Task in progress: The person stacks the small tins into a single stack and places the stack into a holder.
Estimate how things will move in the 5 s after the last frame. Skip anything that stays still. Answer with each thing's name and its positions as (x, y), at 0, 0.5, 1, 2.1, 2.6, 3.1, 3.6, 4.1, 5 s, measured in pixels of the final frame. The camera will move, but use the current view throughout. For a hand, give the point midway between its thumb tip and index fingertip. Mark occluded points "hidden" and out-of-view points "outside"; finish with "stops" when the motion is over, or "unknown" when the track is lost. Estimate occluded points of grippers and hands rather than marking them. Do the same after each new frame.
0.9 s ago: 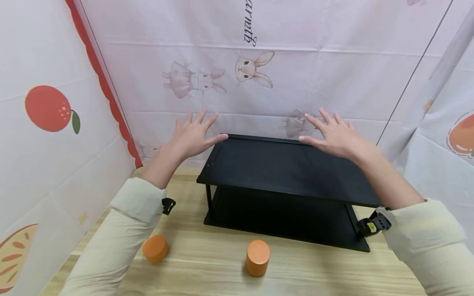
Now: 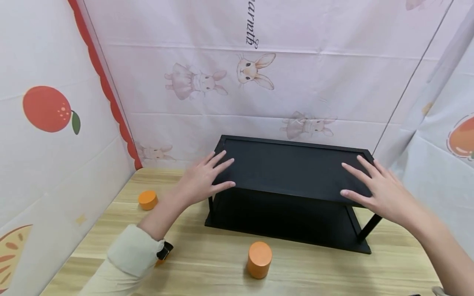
right hand: (340, 178) (358, 196) (365, 200) (375, 196) (373, 197) (372, 196) (371, 195) (370, 193) (367, 191)

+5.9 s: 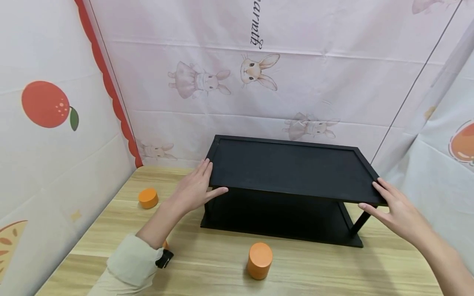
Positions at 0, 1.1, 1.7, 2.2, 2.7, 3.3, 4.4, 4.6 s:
black two-tier rack: (285, 187) (281, 185) (279, 183) (278, 183) (276, 183) (275, 182) stops
right hand: (365, 192) (359, 189) (356, 188) (353, 188) (351, 187) (349, 184) (343, 183) (343, 183)

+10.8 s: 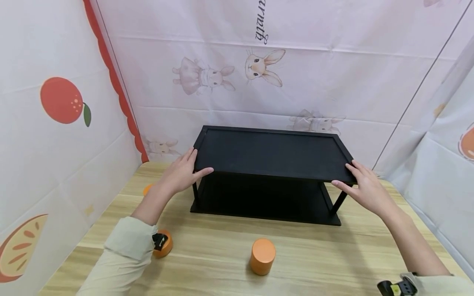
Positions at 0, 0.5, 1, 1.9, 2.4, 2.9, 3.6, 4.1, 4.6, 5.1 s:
right hand: (337, 173) (337, 174) (326, 183) (279, 234) (271, 244) (266, 248) (263, 255) stops

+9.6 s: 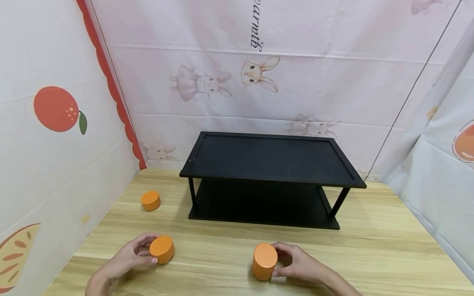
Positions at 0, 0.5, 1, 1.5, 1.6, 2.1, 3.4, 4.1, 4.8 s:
small orange tin: (162, 250) (165, 248) (166, 246) (169, 243) stops
left hand: (155, 246) (157, 245) (159, 242) (162, 240) (163, 240) (166, 238) stops

